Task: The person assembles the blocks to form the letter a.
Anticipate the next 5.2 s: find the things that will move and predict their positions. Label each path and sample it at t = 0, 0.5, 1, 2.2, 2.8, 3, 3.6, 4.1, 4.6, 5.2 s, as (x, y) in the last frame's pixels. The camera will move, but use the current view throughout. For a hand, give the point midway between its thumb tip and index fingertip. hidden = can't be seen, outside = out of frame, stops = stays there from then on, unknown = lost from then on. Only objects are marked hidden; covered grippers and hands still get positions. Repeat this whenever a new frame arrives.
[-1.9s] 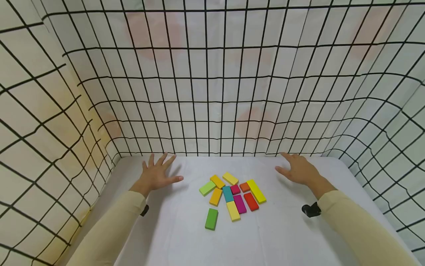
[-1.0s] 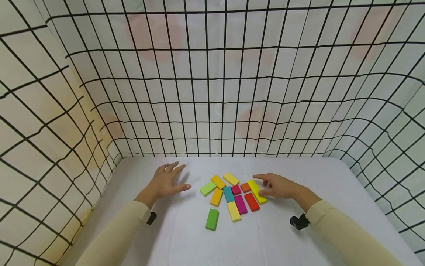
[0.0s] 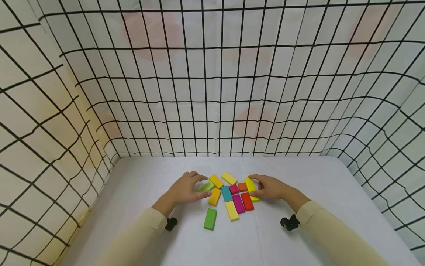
small orange square block: (242, 187) (242, 187) (242, 187) (241, 187) (253, 197) (256, 202) (253, 202) stops
left hand: (213, 186) (231, 192) (241, 187) (243, 188) (254, 198) (258, 202) (255, 203) stops

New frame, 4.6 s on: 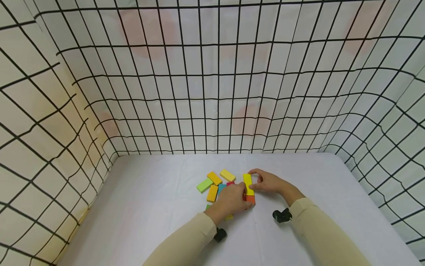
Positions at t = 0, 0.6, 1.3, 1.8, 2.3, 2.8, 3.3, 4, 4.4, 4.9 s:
pale yellow block: (228, 175) (228, 175) (228, 175) (228, 175) (229, 175) (230, 174) (235, 174) stops
left hand: (251, 200) (251, 201) (251, 202) (243, 188) (229, 172) (230, 172) (233, 172) stops

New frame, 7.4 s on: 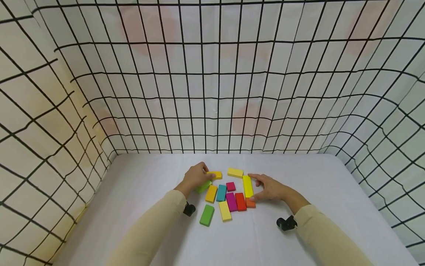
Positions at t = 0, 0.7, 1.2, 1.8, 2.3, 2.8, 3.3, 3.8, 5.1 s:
left hand: (214, 174) (217, 171) (217, 171) (217, 171) (216, 170) (227, 175) (244, 197) (245, 200) (234, 201)

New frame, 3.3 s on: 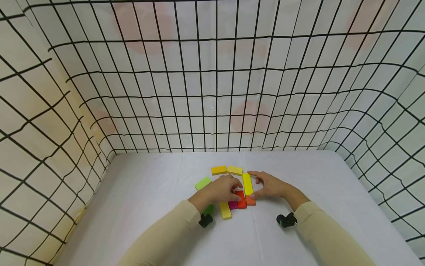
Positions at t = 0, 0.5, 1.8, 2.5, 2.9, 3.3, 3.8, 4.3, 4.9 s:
left hand: (244, 194) (245, 197) (234, 198) (235, 201) (236, 200) (236, 200) (231, 189) (222, 191) (220, 197)

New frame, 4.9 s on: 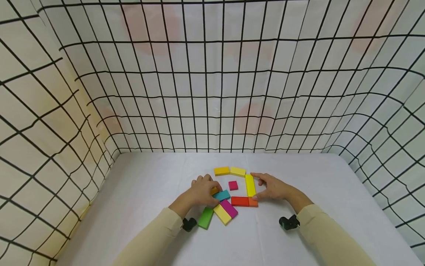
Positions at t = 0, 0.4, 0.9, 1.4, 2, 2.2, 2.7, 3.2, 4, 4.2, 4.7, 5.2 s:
magenta rectangular block: (229, 209) (229, 209) (231, 213) (233, 216) (233, 216) (233, 216) (233, 216) (234, 216) (236, 221) (239, 224) (254, 223) (255, 222)
left hand: (223, 198) (219, 199) (221, 199) (222, 201) (222, 202) (222, 202) (225, 201) (231, 212) (238, 223) (240, 225) (255, 224) (261, 226)

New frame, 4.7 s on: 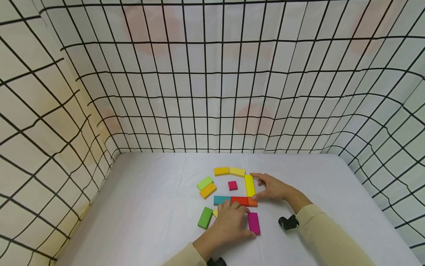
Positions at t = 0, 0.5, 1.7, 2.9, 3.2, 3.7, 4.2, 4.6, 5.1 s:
pale yellow block: (216, 213) (216, 213) (216, 213) (220, 214) (220, 213) (219, 214) (213, 214) (207, 213) (205, 212)
left hand: (255, 224) (261, 226) (260, 219) (223, 214) (223, 216) (223, 218) (216, 217) (214, 215) (212, 212)

